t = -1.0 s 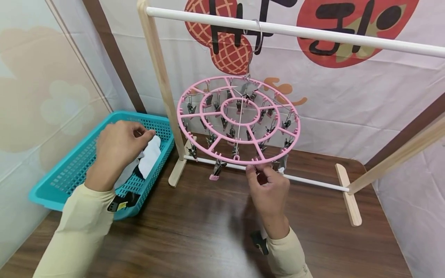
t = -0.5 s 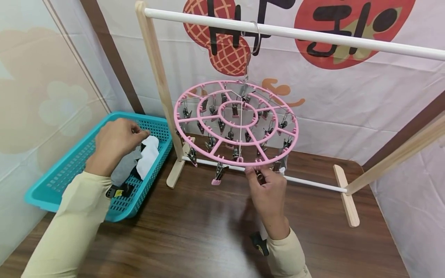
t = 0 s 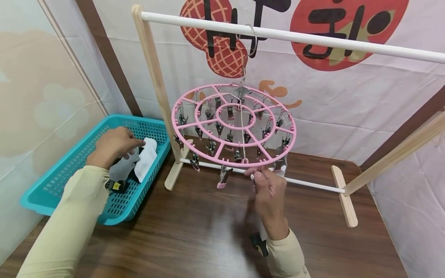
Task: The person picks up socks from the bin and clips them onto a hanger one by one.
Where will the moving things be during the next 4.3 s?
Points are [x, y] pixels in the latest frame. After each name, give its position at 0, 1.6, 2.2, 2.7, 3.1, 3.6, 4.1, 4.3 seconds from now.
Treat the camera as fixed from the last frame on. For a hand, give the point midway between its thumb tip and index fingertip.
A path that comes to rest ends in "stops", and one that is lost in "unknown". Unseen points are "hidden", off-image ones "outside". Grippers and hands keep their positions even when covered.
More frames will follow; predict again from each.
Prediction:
gray sock: [123, 168] [129, 165] stops
left hand: [132, 147] [129, 150] [128, 157] [127, 152] [128, 148] stops
right hand: [243, 173] [242, 167] [240, 164] [241, 161] [238, 165] stops

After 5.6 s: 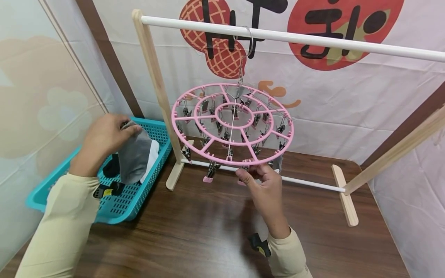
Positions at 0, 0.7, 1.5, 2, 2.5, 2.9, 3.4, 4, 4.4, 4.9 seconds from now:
gray sock: [134, 156] [140, 157] [155, 169] [165, 183] [177, 192] [185, 196] [198, 200] [219, 200] [223, 204] [224, 203]
left hand: [124, 132] [135, 134] [150, 149] [161, 163] [175, 173] [185, 178] [198, 185] [215, 188] [221, 189] [221, 189]
right hand: [229, 169] [226, 172] [225, 174] [225, 176] [227, 177] [230, 176] [230, 176] [237, 172] stops

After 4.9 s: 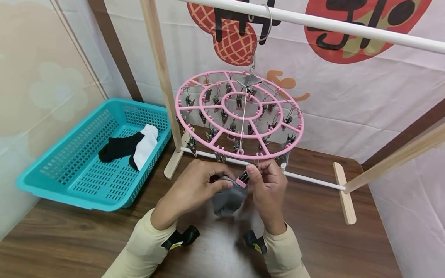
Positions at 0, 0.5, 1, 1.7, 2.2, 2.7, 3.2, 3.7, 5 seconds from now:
gray sock: [229, 198] [230, 194] [231, 197] [236, 193] [236, 192] [236, 189] [241, 192] stops
left hand: [226, 184] [226, 179] [226, 177] [223, 181] [220, 185] [220, 185] [221, 187] [217, 185] [148, 144]
right hand: [243, 168] [241, 168] [239, 169] [241, 166] [238, 165] [237, 169] [248, 157] [242, 174] [218, 167]

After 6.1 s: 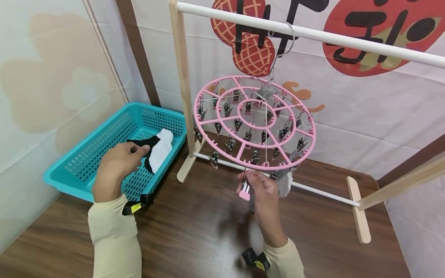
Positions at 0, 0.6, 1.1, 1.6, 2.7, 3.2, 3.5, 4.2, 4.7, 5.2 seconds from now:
black sock: [140, 144] [140, 144] [140, 144] [148, 150] [149, 152] [158, 142] [160, 134] [164, 132] [173, 122] [199, 125]

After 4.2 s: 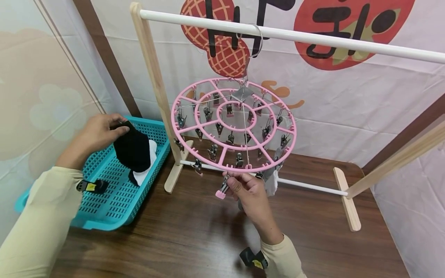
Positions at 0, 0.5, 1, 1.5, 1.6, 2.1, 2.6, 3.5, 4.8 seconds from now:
black sock: [132, 148] [131, 142] [141, 149] [152, 160] [154, 163] [169, 178] [189, 192] [204, 194] [213, 203]
left hand: [120, 126] [114, 114] [123, 120] [133, 138] [135, 141] [155, 162] [178, 178] [197, 183] [203, 192]

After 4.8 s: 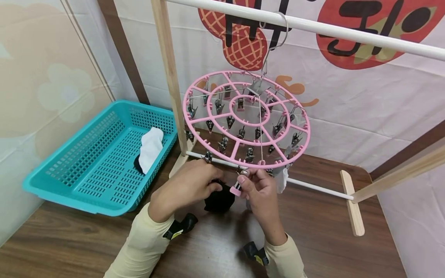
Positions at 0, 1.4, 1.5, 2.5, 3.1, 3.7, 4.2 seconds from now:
black sock: [220, 198] [229, 202] [228, 204] [229, 200] [240, 196] [241, 197] [243, 194]
left hand: [210, 186] [220, 190] [221, 190] [226, 183] [226, 188] [213, 192] [192, 175]
right hand: [233, 178] [239, 179] [237, 181] [235, 182] [244, 177] [251, 186] [223, 175]

